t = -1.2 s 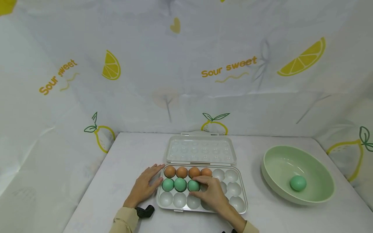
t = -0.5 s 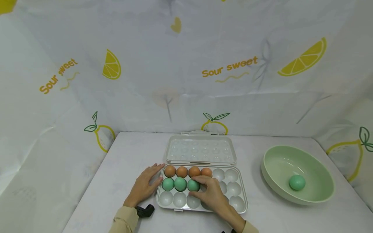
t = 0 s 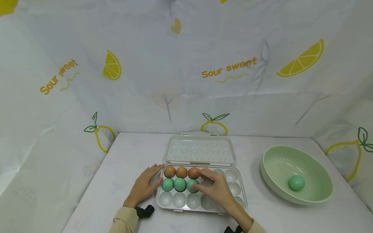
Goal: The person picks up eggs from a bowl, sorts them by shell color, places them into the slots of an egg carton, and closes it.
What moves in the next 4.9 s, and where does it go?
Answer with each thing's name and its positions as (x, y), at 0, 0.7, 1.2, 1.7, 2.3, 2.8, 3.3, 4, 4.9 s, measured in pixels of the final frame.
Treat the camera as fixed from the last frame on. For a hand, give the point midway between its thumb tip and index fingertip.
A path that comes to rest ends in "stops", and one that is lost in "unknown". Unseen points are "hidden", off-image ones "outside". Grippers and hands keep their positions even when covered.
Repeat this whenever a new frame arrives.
green egg: (297, 183) (297, 183) (297, 183) (297, 183) (297, 183) (296, 185) (284, 179) (282, 164) (245, 168)
right hand: (199, 180) (248, 162) (287, 162) (308, 168) (302, 181) (298, 188) (287, 180) (287, 164) (248, 169)

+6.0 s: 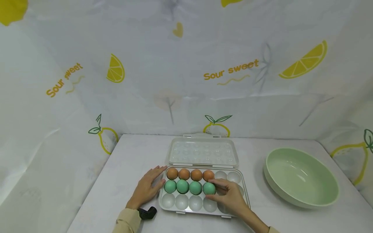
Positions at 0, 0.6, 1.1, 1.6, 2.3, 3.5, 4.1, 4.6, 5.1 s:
white plastic egg carton lid: (203, 151) (203, 151) (203, 151) (203, 151) (203, 151) (204, 147) (205, 153) (205, 175) (205, 188)
left hand: (170, 175) (170, 175) (170, 175) (170, 175) (169, 167) (170, 166) (170, 166) (164, 168) (169, 186)
right hand: (211, 190) (212, 191) (237, 167) (245, 167) (244, 166) (249, 162) (249, 158) (251, 169) (244, 181)

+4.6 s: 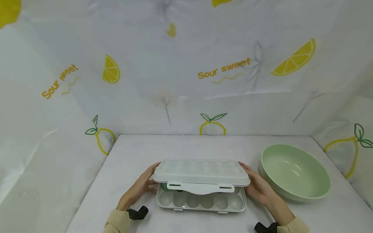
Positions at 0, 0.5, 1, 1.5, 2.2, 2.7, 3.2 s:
white plastic egg carton lid: (201, 173) (202, 185) stops
left hand: (161, 167) (166, 185) (172, 199) (180, 206) stops
right hand: (247, 166) (240, 177) (235, 200) (229, 209) (229, 208) stops

